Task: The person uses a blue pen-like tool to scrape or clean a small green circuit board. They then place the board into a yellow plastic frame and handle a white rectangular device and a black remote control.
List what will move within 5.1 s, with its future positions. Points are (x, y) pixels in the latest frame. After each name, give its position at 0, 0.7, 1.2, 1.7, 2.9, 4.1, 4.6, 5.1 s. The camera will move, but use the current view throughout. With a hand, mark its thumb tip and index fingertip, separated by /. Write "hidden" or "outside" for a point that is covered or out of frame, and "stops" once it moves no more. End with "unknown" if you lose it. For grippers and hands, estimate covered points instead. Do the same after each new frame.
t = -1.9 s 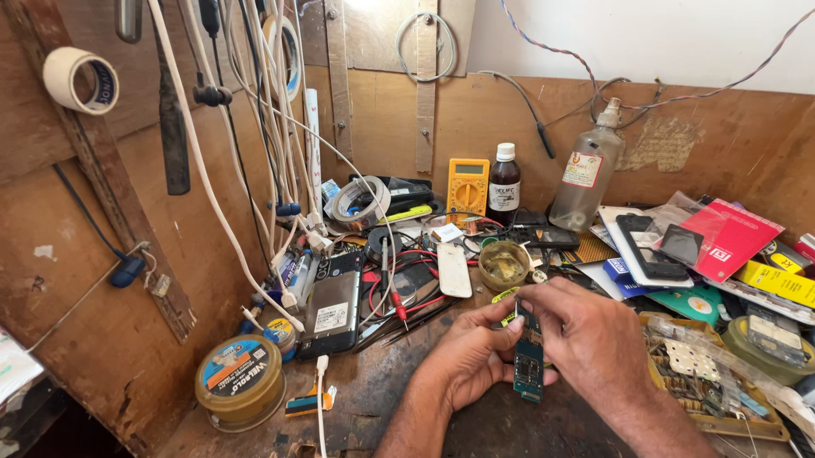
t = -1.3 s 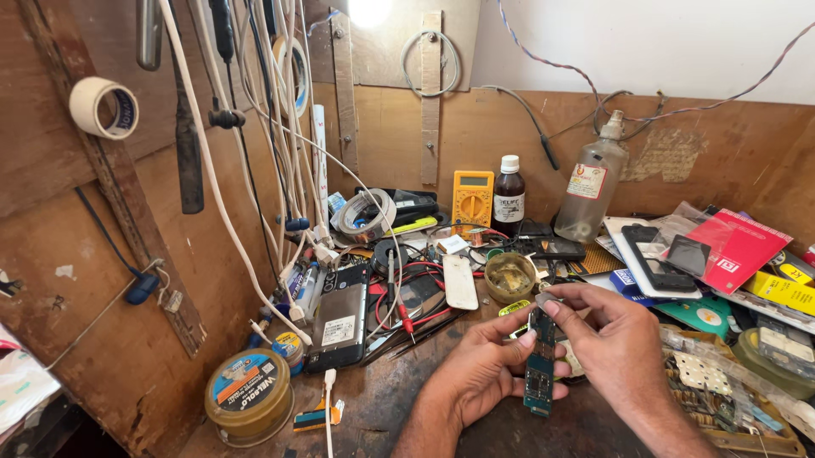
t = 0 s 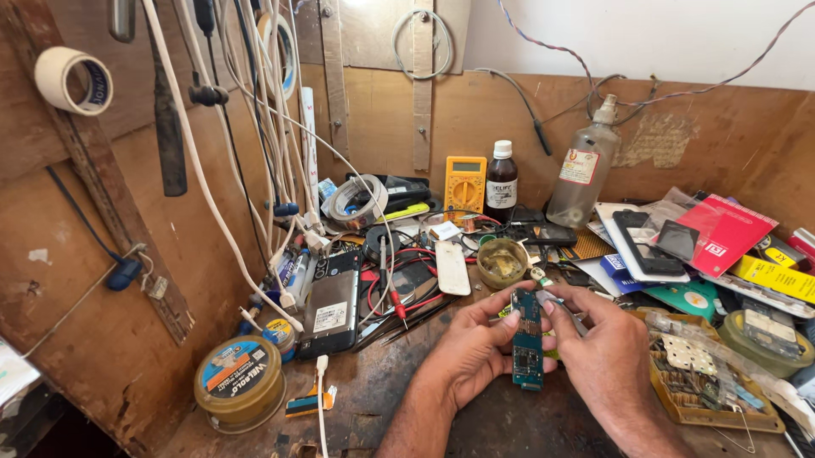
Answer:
small green circuit board with screen: (527, 341) (530, 341) (529, 342) (523, 302) (518, 302) (504, 315) (515, 333) (520, 333)
left hand: (517, 312)/(534, 288) (524, 317)/(533, 286) (524, 318)/(534, 289) (529, 303)/(518, 261) (534, 320)/(516, 271) (495, 290)/(513, 284) (526, 322)/(521, 284) (527, 323)/(538, 296)
right hand: (549, 305)/(551, 287) (555, 310)/(557, 293) (544, 308)/(549, 292) (561, 295)/(562, 288) (543, 286)/(547, 275) (571, 321)/(575, 304) (552, 312)/(556, 294) (549, 311)/(552, 293)

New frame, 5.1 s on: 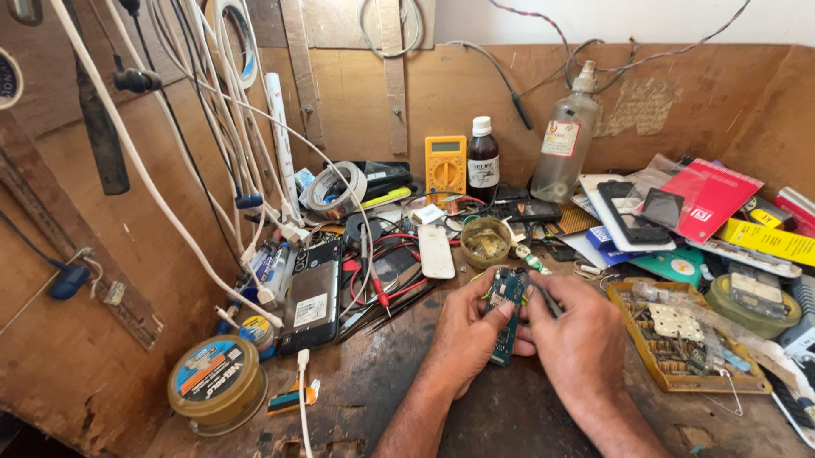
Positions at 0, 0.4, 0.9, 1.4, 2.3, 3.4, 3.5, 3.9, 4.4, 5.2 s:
small green circuit board with screen: (504, 314) (504, 310) (482, 293) (481, 285) (484, 288) (489, 290) (490, 289) (490, 291) (484, 288) (511, 294)
blue pen-like screwdriver: hidden hidden hidden (553, 292) (569, 271) (564, 281) (562, 281) (554, 285) (580, 282) (603, 280)
left hand: (511, 303)/(521, 275) (512, 298)/(515, 262) (488, 293)/(481, 273) (498, 305)/(473, 271) (510, 300)/(484, 246) (500, 307)/(483, 251) (501, 309)/(483, 250) (505, 305)/(483, 252) (506, 306)/(490, 297) (510, 305)/(498, 282)
right hand: (532, 289)/(535, 271) (552, 277)/(559, 266) (546, 304)/(552, 300) (573, 304)/(584, 298) (567, 293)/(585, 286) (537, 282)/(539, 275) (533, 283)/(536, 276) (529, 289)/(533, 281) (549, 278)/(555, 271) (566, 276)/(569, 264)

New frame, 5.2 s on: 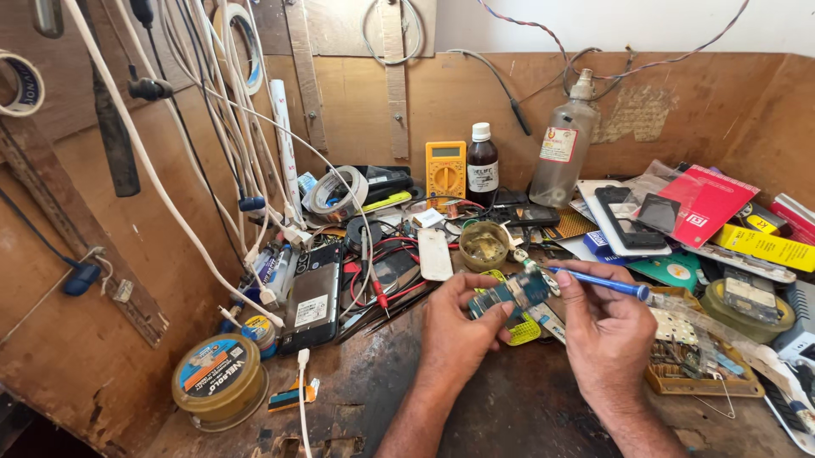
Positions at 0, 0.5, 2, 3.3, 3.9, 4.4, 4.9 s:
small green circuit board with screen: (509, 295) (476, 286) (459, 290) (477, 290) (495, 281) (477, 283) (473, 279)
blue pen-like screwdriver: (599, 281) (577, 283) (554, 294) (555, 280) (545, 311) stops
left hand: (508, 306)/(496, 283) (470, 275)/(473, 271) (450, 273)/(446, 264) (463, 269)/(458, 264) (479, 273)/(479, 252) (466, 268)/(474, 254) (479, 281)/(477, 250)
right hand: (562, 277)/(565, 266) (547, 282)/(544, 274) (523, 297)/(520, 290) (540, 286)/(529, 291) (522, 306)/(527, 288) (504, 308)/(509, 287) (500, 323)/(500, 292)

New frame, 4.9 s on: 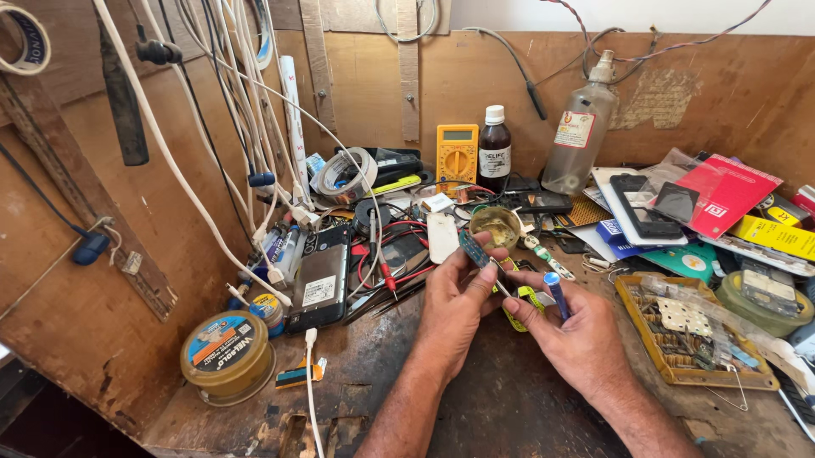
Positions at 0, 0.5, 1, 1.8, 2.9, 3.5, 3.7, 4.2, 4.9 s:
small green circuit board with screen: (485, 265) (476, 272) (506, 284) (500, 311) (510, 317) stops
blue pen-like screwdriver: (558, 298) (575, 288) (597, 284) (606, 256) (750, 233) (806, 306) outside outside outside
left hand: (492, 267)/(490, 236) (481, 256)/(468, 265) (453, 238)/(488, 256) (496, 280)/(515, 253) (506, 285)/(521, 262) stops
right hand: (511, 310)/(512, 279) (527, 292)/(529, 276) (556, 279)/(556, 271) (590, 264)/(562, 272) (715, 233)/(692, 243) outside outside outside (813, 311)/outside

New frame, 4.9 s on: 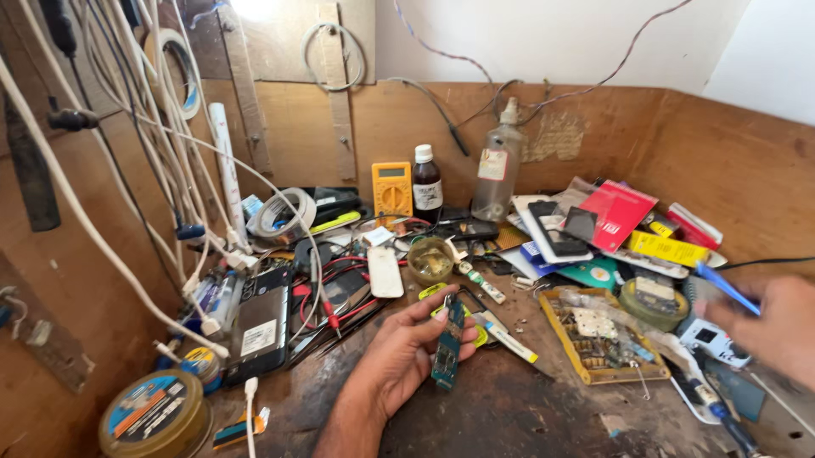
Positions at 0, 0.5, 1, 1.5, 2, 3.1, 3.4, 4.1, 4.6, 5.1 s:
small green circuit board with screen: (448, 342) (444, 342) (445, 343) (446, 342) (445, 338) (423, 281) (441, 308) (456, 314) (471, 305) (472, 304)
blue pen-like screwdriver: (727, 289) (517, 280) (501, 296) (502, 301) (521, 300) (528, 299) (525, 286) (514, 289) (543, 287) (546, 291)
left hand: (444, 312)/(456, 290) (439, 317)/(449, 284) (438, 314)/(454, 285) (439, 318)/(455, 288) (438, 317)/(447, 288) (431, 294)/(417, 262) (461, 322)/(443, 272) (466, 327)/(448, 289) (460, 324)/(441, 292) (470, 329)/(450, 292)
right hand: (689, 305)/(708, 311) (502, 286)/(493, 277) (473, 296)/(476, 294) (471, 302)/(475, 299) (492, 296)/(494, 293) (507, 294)/(500, 299) (505, 292)/(487, 297) (498, 295)/(486, 308) (520, 291)/(511, 294) (525, 291)/(515, 298)

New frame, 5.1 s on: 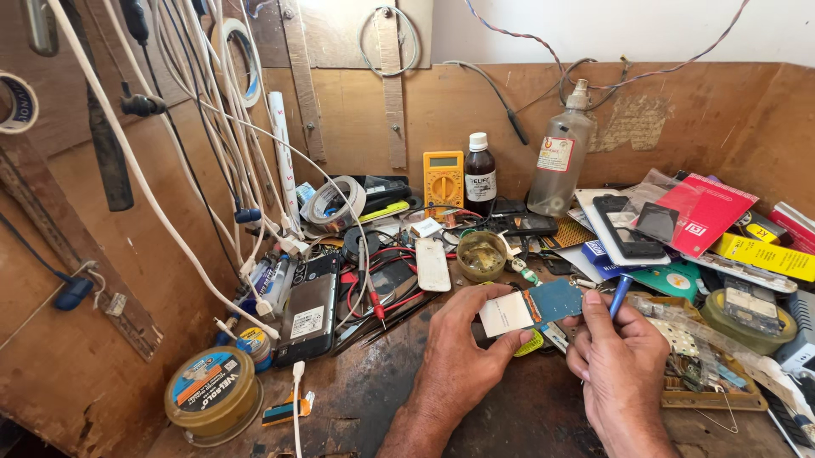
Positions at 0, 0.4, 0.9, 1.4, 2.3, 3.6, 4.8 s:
small green circuit board with screen: (531, 307) (529, 309) (526, 310) (526, 309) (452, 277) (476, 345) (492, 340)
blue pen-like screwdriver: (618, 298) (614, 296) (594, 309) (585, 310) (521, 327) (552, 309) (539, 311)
yellow plastic phone frame: (528, 341) (528, 341) (528, 341) (528, 341) (506, 318) (545, 301) (531, 290)
left hand: (529, 335)/(508, 292) (528, 344)/(511, 291) (516, 336)/(508, 288) (513, 337)/(511, 288) (463, 293)/(434, 265) (475, 370)/(465, 330) (486, 363)/(476, 282)
right hand: (593, 297)/(579, 303) (589, 296)/(576, 298) (555, 304)/(561, 298) (545, 302)/(552, 303) (489, 343)/(522, 302) (539, 322)/(561, 306) (543, 323)/(549, 309)

